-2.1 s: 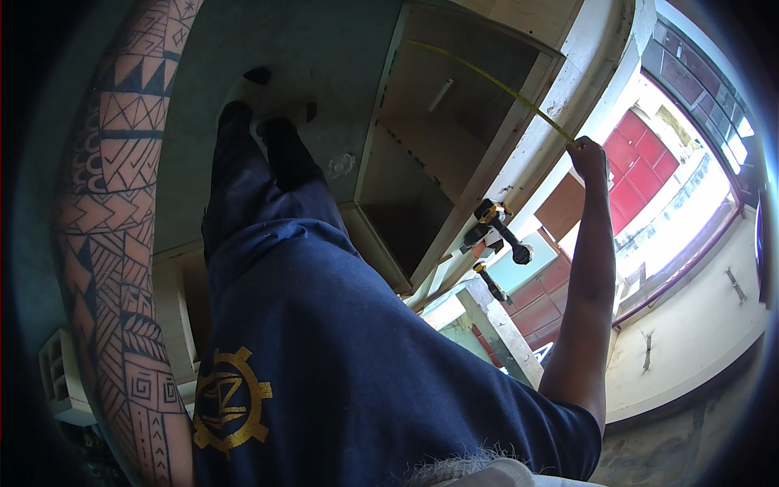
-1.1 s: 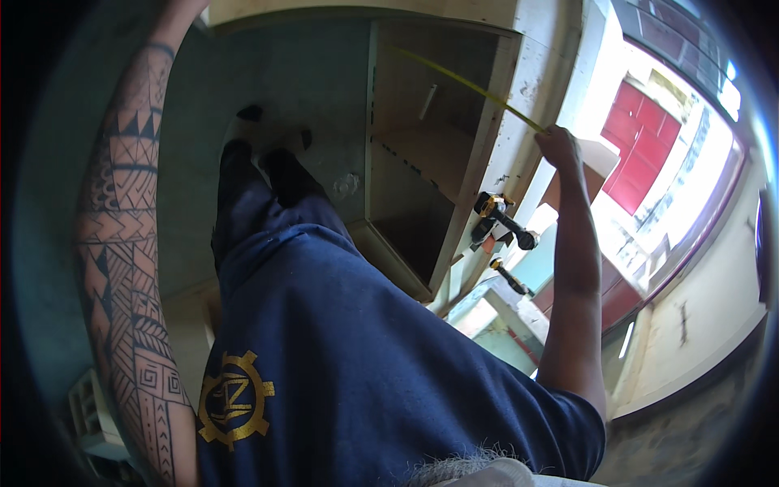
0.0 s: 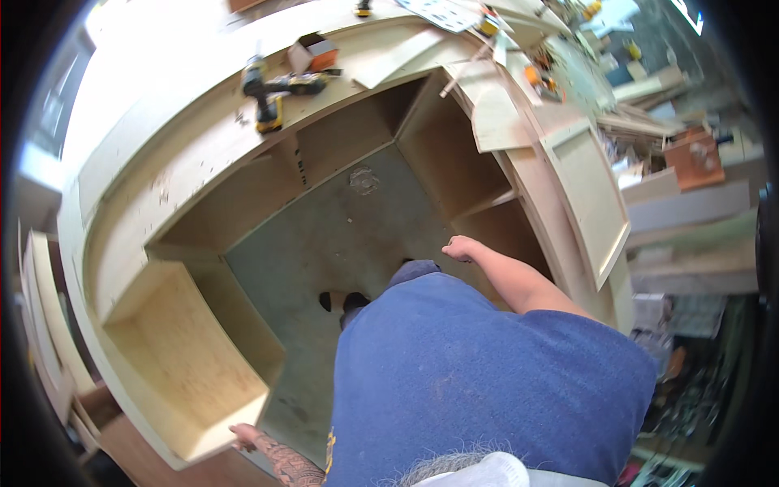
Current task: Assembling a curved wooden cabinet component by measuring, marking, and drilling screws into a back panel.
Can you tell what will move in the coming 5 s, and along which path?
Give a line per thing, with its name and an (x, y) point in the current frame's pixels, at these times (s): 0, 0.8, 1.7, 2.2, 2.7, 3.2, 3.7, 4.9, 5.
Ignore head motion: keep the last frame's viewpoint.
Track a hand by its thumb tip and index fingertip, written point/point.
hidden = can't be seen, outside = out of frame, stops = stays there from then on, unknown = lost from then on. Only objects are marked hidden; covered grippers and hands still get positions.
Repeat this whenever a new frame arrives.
yellow tape measure: hidden (513, 218) (516, 171) (511, 173) (516, 165) (507, 149) (521, 161) hidden hidden
quarter-round plywood panel: (499, 119) (499, 119) (499, 119) (503, 121) (508, 115) (500, 105) (498, 129) (512, 70) (505, 85)
short pencil: hidden (428, 211) (478, 111) (495, 75) (501, 71) (491, 75) (482, 72) hidden hidden
left hand: (228, 423)/(235, 444) (426, 212)/(423, 206) (450, 66)/(448, 73) (501, 79)/(498, 78) (508, 74)/(508, 73) (500, 78)/(499, 79) (492, 77)/(487, 77) (494, 59)/(496, 48) (487, 61)/(486, 65)
right hand: (445, 248)/(453, 251) (511, 196)/(505, 200) (506, 152)/(503, 160) (515, 150)/(509, 163) (515, 143)/(511, 159) (509, 132)/(507, 142) (518, 153)/(518, 164) (532, 91)/(529, 95) (526, 98)/(526, 102)

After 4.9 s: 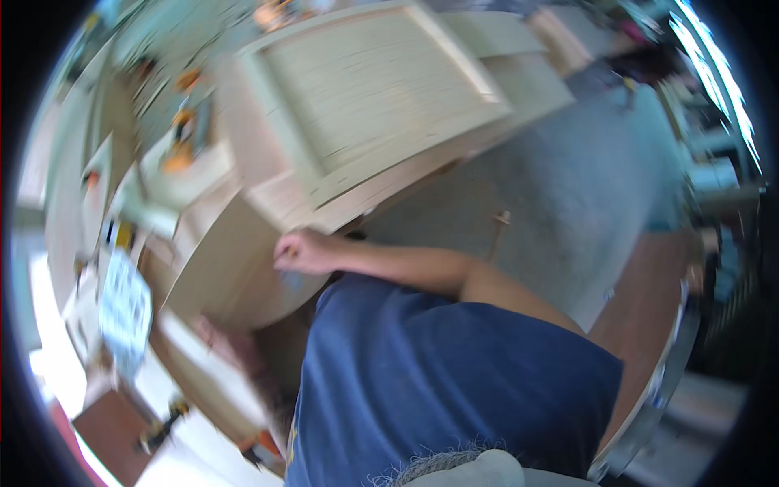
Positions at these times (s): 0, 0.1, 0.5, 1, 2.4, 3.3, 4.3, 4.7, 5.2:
yellow tape measure: hidden hidden hidden hidden hidden hidden hidden (417, 309) (423, 357)
quarter-round plywood panel: (234, 268) (261, 269) (310, 258) (311, 255) (310, 251) (312, 247) (330, 236) (334, 230) (334, 230)
short pencil: hidden hidden hidden (256, 298) (256, 281) (259, 271) hidden hidden hidden
left hand: (233, 310)/(208, 304) (234, 310)/(237, 305) (281, 294)/(292, 289) (256, 290)/(254, 290) (261, 273)/(258, 273) (265, 261)/(261, 263) (338, 294)/(343, 287) (411, 319)/(413, 317) (417, 416)/(418, 411)
right hand: (281, 261)/(283, 255) (292, 263)/(292, 250) (321, 255)/(309, 230) (327, 250)/(311, 226) (321, 239)/(310, 222) (324, 245)/(309, 220) (362, 275)/(345, 254) (408, 318)/(384, 307) (423, 354)/(408, 355)

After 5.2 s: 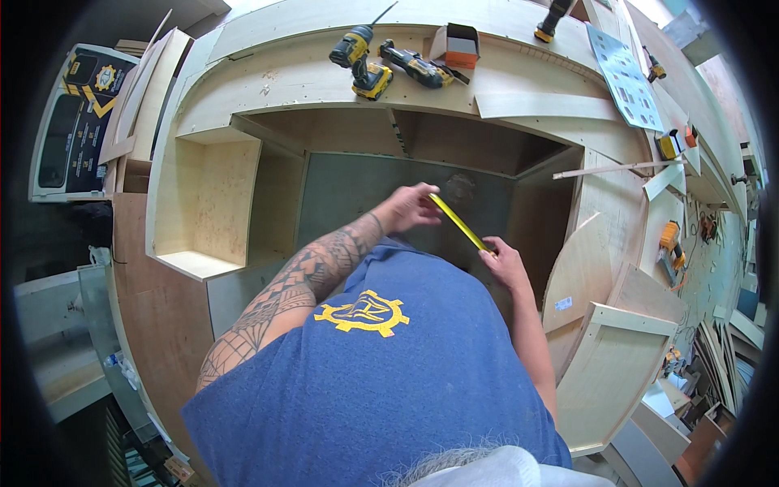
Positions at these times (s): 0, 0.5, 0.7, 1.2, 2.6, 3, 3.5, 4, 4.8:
yellow tape measure: (489, 251) (482, 233) (469, 216) (458, 178) (427, 174) (444, 196) (443, 213) (412, 154) (297, 104)
left hand: (434, 191)/(435, 195) (255, 125)/(255, 126) (290, 123)/(291, 124) (288, 113)/(286, 112) (280, 108)/(280, 103) (290, 117)/(292, 115) (383, 156)/(387, 164) (413, 139)/(412, 140) (306, 101)/(303, 103)
right hand: (486, 251)/(488, 237) (507, 250)/(507, 246) (497, 232)/(498, 230) (473, 188)/(476, 194) (420, 159)/(423, 166) (435, 184)/(444, 184) (439, 210)/(441, 212) (413, 146)/(410, 143) (454, 106)/(453, 107)

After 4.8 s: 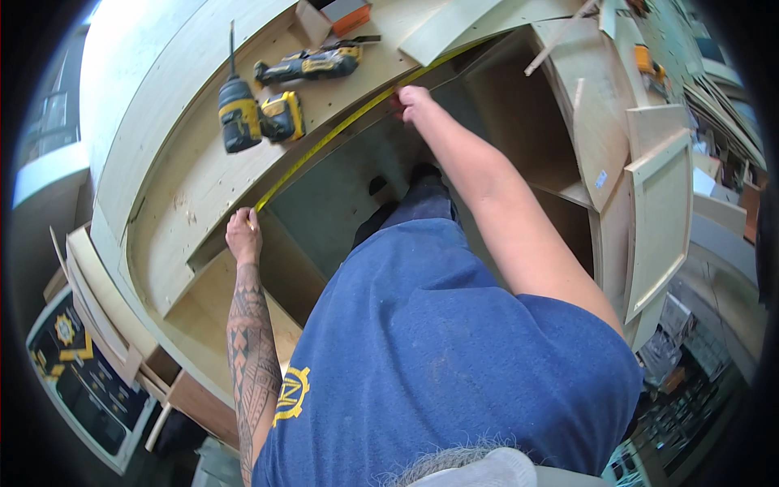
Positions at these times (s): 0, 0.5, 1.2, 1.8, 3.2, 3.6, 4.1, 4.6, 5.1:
yellow tape measure: (250, 217) (252, 211) (253, 218) (306, 239) (214, 140) (213, 152) (237, 162) stops
long notched plywood strip: (453, 24) (453, 24) (453, 24) (453, 24) (574, 132) (587, 182) (582, 209) (622, 195) (643, 185)
short pencil: (252, 222) (258, 213) (257, 223) (302, 241) (218, 138) (215, 145) hidden hidden hidden
left hand: (253, 205)/(251, 207) (255, 202)/(251, 207) (256, 208)/(252, 211) (315, 231)/(314, 229) (227, 132)/(214, 126) (222, 128)/(205, 130) (315, 192)/(310, 185) (413, 232)/(411, 231) (444, 221)/(441, 217)
right hand: (394, 80)/(394, 82) (395, 83)/(391, 80) (396, 87)/(394, 87) (362, 206)/(361, 208) (557, 220)/(556, 213) (615, 302)/(613, 286) (639, 253)/(630, 248) (648, 253)/(635, 240) (636, 237)/(621, 226)

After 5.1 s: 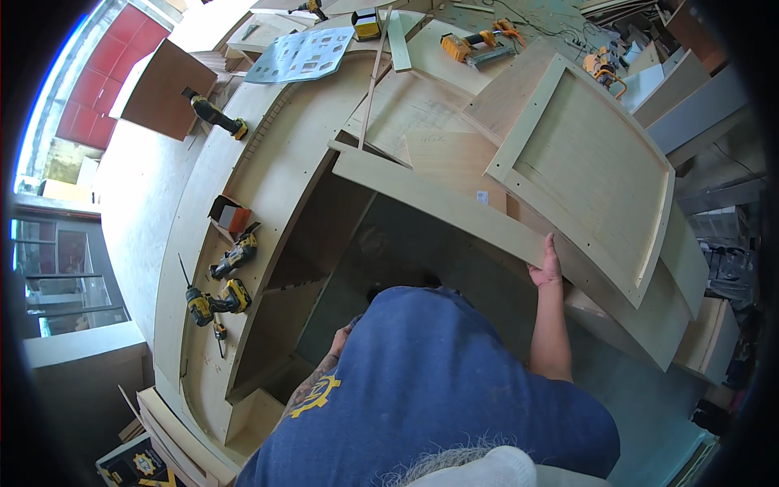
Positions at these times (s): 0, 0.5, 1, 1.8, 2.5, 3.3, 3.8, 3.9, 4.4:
long notched plywood strip: (441, 202) (459, 212) (441, 236) (419, 251) (328, 241) (330, 158) (360, 145) (336, 154) (341, 144)
left hand: (360, 323)/(362, 321) (357, 321)/(361, 315) (364, 338)/(366, 334) (368, 343)/(368, 341) (306, 248)/(307, 242) (303, 184)/(291, 160) (327, 178)/(321, 147) (299, 188)/(289, 159) (302, 186)/(292, 157)
right hand: (553, 230)/(536, 230) (560, 234)/(550, 234) (552, 239)/(539, 240) (533, 235)/(516, 240) (449, 249)/(443, 254) (328, 166)/(343, 144) (384, 137)/(381, 137) (342, 145)/(340, 148) (349, 142)/(350, 145)

